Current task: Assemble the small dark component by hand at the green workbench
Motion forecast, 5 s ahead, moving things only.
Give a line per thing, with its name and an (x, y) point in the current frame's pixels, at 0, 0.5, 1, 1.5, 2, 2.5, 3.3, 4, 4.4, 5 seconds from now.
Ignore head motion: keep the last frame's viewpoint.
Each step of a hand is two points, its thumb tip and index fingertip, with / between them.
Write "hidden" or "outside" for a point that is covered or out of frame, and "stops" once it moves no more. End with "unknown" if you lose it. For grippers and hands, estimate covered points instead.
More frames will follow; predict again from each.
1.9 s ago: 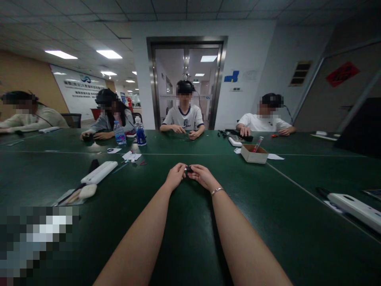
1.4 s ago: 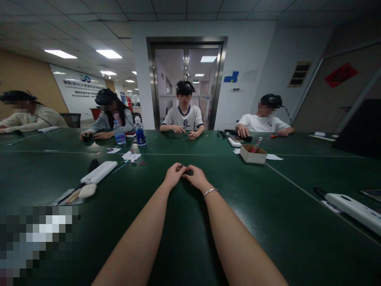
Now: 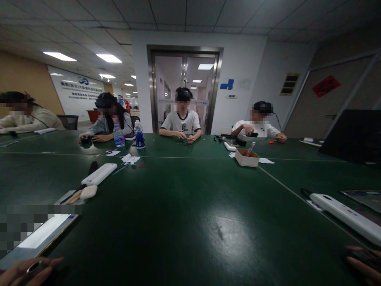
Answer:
small black component with metal fitting: hidden (225, 192) (190, 172) (189, 168) (185, 172) stops

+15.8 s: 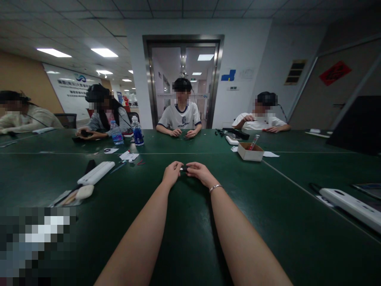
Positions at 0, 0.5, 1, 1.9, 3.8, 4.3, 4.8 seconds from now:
small black component with metal fitting: hidden hidden hidden hidden hidden outside (96, 233)
small black component with metal fitting: (184, 168) (184, 169) (184, 168) (185, 171) (359, 256) (373, 266) outside
left hand: (181, 163)/(183, 166) (181, 164)/(182, 161) (179, 165)/(181, 160) (188, 171)/(183, 171) (90, 256)/(99, 231) (34, 272)/(44, 255) (103, 233)/(108, 228)
right hand: (187, 170)/(187, 165) (187, 169)/(187, 165) (187, 168)/(188, 165) (183, 177)/(182, 172) (366, 258)/(363, 248) unknown

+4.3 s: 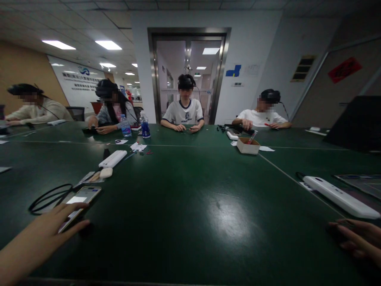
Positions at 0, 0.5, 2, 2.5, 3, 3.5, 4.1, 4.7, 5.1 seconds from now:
small black component with metal fitting: (85, 229) (124, 198) (189, 163) stops
small black component with metal fitting: (329, 227) (337, 232) stops
left hand: (86, 218)/(88, 211) (129, 198)/(131, 197) (188, 158)/(186, 159) (189, 159)/(188, 159) (189, 159)/(187, 161) (189, 159)/(188, 162) stops

